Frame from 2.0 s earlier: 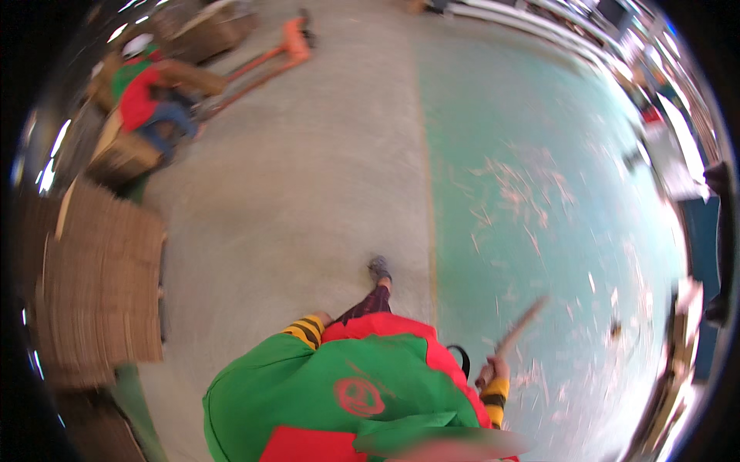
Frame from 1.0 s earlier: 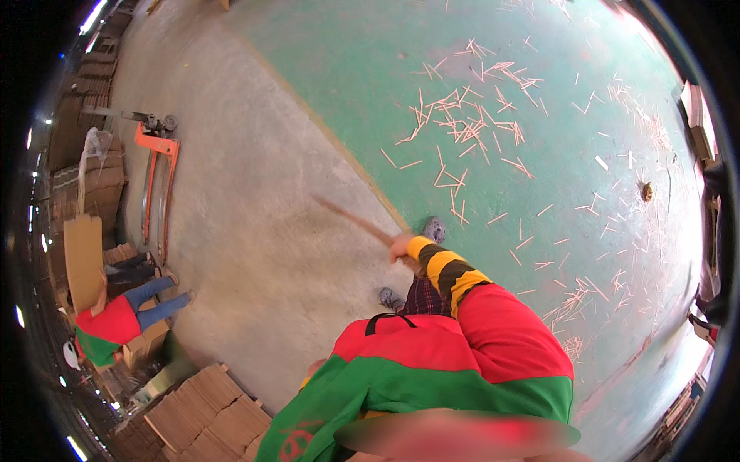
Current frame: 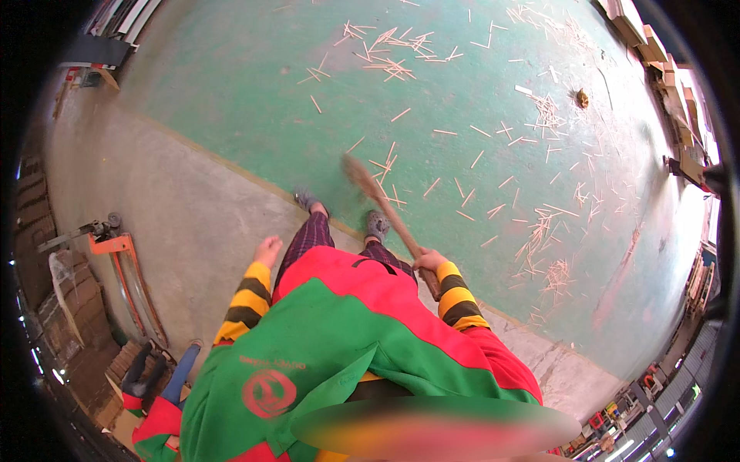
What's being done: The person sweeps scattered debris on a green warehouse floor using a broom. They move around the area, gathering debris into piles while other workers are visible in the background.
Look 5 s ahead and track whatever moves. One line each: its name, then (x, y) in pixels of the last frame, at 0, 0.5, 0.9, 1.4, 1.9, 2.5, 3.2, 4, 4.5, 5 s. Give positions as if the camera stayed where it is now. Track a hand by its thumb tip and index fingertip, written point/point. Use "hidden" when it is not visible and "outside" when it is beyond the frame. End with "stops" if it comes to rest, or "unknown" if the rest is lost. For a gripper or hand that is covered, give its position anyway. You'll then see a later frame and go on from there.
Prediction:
straw hand broom: (386, 208) (457, 155) (261, 121) (379, 47) (496, 55) (499, 103) (372, 93) (482, 115) (462, 174) (586, 143)
left hand: (280, 243)/(277, 239) (251, 191)/(251, 190) (242, 181)/(243, 182) (242, 157)/(239, 161) (290, 79)/(287, 80) (361, 15)/(359, 16) outside (486, 20)/(485, 24) (477, 2)/(471, 2) (483, 17)/(477, 16)
right hand: (414, 269)/(415, 254) (436, 196)/(443, 192) (286, 157)/(290, 145) (394, 80)/(398, 82) (476, 86)/(483, 86) (464, 119)/(477, 128) (378, 101)/(375, 102) (441, 75)/(443, 88) (475, 140)/(472, 141) (563, 135)/(567, 143)

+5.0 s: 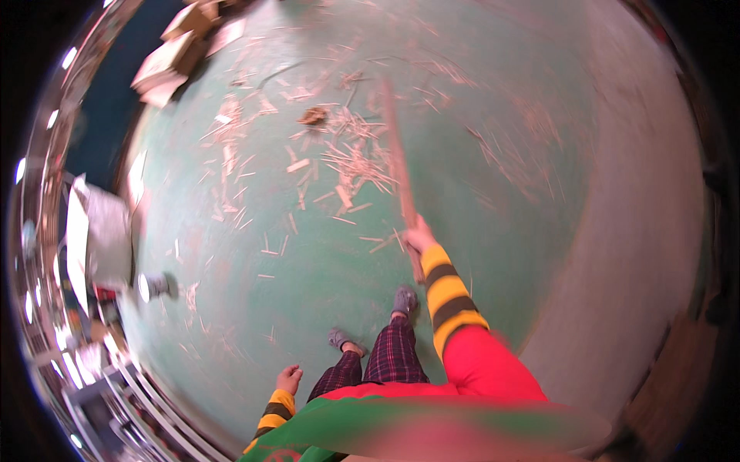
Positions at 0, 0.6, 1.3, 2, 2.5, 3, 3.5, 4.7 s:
straw hand broom: (401, 179) (376, 271) (213, 395) outside (273, 455) (214, 363) (194, 398) (188, 407)
left hand: (301, 371)/(298, 366) (317, 404)/(323, 405) (239, 413)/(242, 410) (323, 440)/(328, 437) outside (278, 453)/(283, 451) (287, 448)/(291, 446) (242, 450)/(245, 449)
right hand: (407, 238)/(412, 215) (369, 272)/(370, 276) (209, 389)/(213, 391) outside/(244, 461) (263, 444)/(267, 441) (218, 362)/(221, 362) (195, 395)/(196, 394) (190, 413)/(193, 410)

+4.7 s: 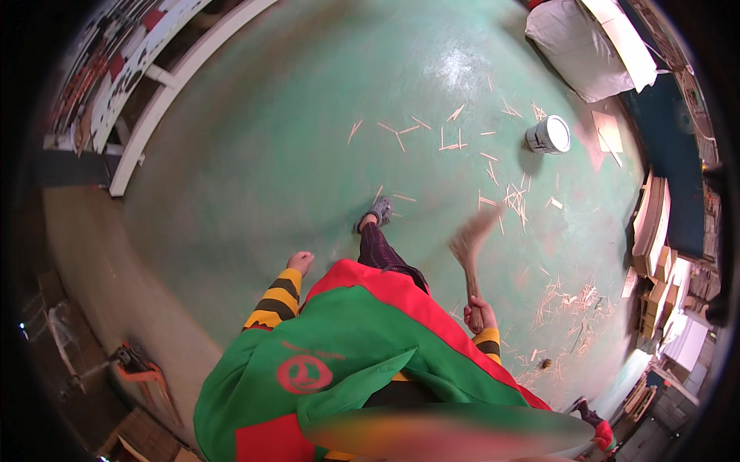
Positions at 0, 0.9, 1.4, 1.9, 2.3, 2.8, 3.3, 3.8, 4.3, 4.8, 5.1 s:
straw hand broom: (468, 261) (481, 245) (424, 149) (240, 93) (293, 98) (423, 128) (378, 52) (492, 165) (528, 120) (508, 61) (555, 145)
left hand: (312, 258)/(310, 258) (308, 180)/(302, 182) (292, 134)/(290, 134) (214, 169)/(215, 173) (228, 162)/(231, 165) (229, 142)/(230, 146) (281, 77)/(281, 80) (301, 81)/(298, 84) (416, 38)/(410, 39) (489, 27)/(486, 28) (463, 30)/(457, 29)
right hand: (474, 296)/(471, 295) (484, 255)/(479, 261) (433, 198)/(425, 200) (275, 104)/(278, 107) (315, 122)/(320, 123) (406, 149)/(404, 156) (388, 87)/(389, 90) (475, 186)/(476, 194) (512, 131)/(512, 141) (503, 78)/(499, 82) (539, 163)/(537, 170)

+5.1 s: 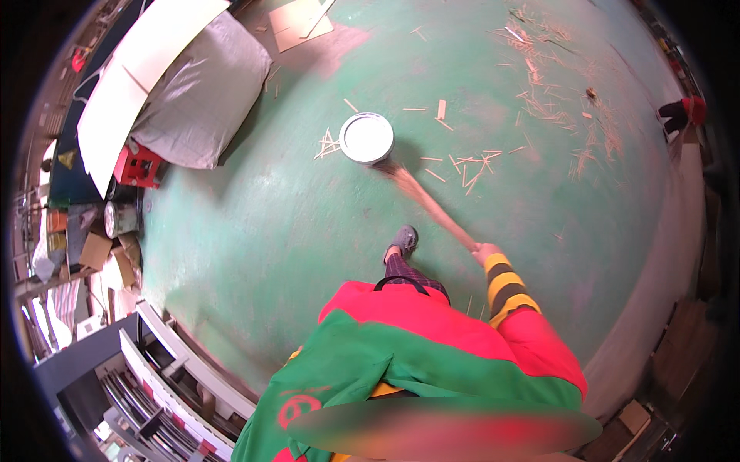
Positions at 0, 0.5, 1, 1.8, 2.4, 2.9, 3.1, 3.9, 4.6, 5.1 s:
straw hand broom: (425, 201) (437, 225) (482, 237) (459, 321) (471, 208) (459, 229) (487, 234) (504, 208) (312, 141) (300, 146)
left hand: (315, 340)/(312, 340) (342, 236)/(338, 234) (344, 218)/(341, 214) (356, 193)/(352, 188) (329, 228)/(324, 226) (320, 242)/(315, 242) (330, 231)/(326, 231) (318, 239)/(317, 238) (273, 220)/(274, 222) (250, 235)/(252, 238)
right hand: (471, 255)/(473, 246) (474, 276)/(477, 267) (464, 294)/(474, 292) (443, 322)/(442, 327) (472, 260)/(475, 257) (470, 280)/(472, 280) (474, 281)/(478, 279) (515, 260)/(522, 258) (357, 176)/(362, 170) (342, 160)/(353, 155)

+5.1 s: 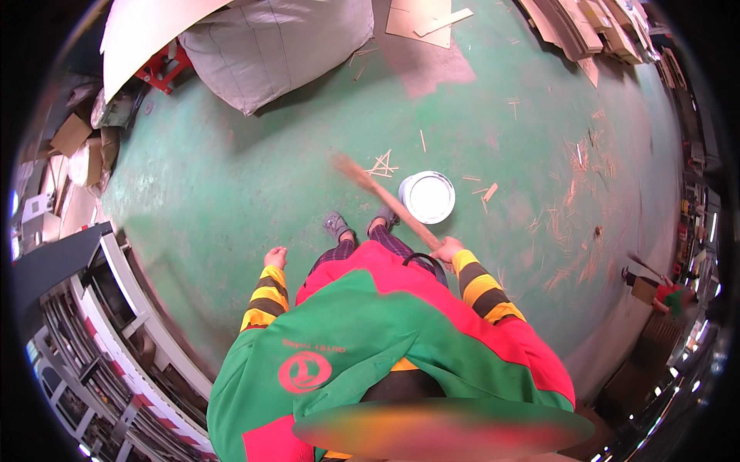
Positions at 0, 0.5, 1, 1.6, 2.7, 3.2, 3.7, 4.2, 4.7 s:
straw hand broom: (393, 204) (418, 181) (425, 157) (510, 149) (494, 107) (473, 113) (391, 52) (496, 80) (483, 81)
left hand: (285, 248)/(284, 248) (318, 215)/(313, 215) (313, 222)/(307, 222) (316, 172)/(312, 167) (394, 26)/(388, 27) (467, 42)/(468, 45) (497, 28)/(493, 28) (509, 40)/(507, 42) (510, 38)/(507, 40)
right hand: (431, 254)/(439, 252) (452, 225)/(450, 222) (467, 200)/(467, 196) (495, 170)/(493, 176) (469, 124)/(461, 131) (428, 113)/(424, 126) (383, 22)/(378, 20) (471, 44)/(466, 54) (470, 52)/(465, 53)

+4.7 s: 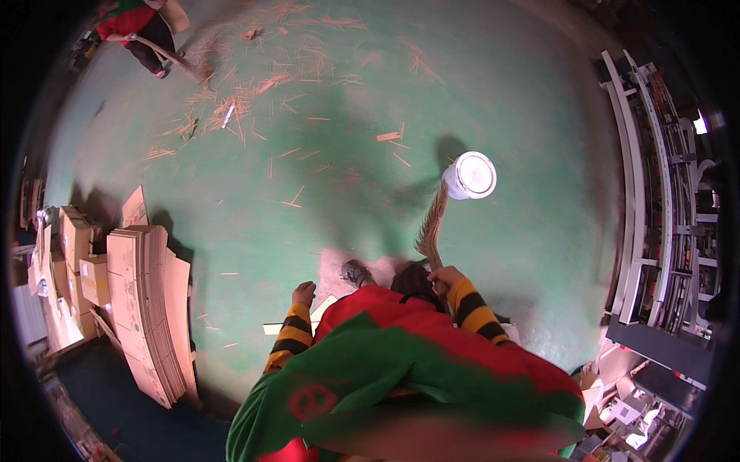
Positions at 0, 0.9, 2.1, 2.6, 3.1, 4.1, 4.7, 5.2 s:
straw hand broom: (430, 245) (436, 150) (477, 84) (360, 28) (482, 42) (418, 20) (411, 16) (313, 0)
left hand: (313, 285)/(312, 283) (336, 204)/(332, 203) (323, 62)/(321, 66) (322, 66)/(317, 73) (368, 48)/(361, 54) (360, 45)/(353, 51) (344, 21)/(343, 26) (316, 65)/(317, 71)
right hand: (427, 281)/(429, 282) (424, 181)/(427, 185) (453, 96)/(455, 96) (394, 50)/(394, 54) (475, 59)/(479, 62) (438, 41)/(440, 41) (404, 23)/(405, 25) outside/(362, 1)

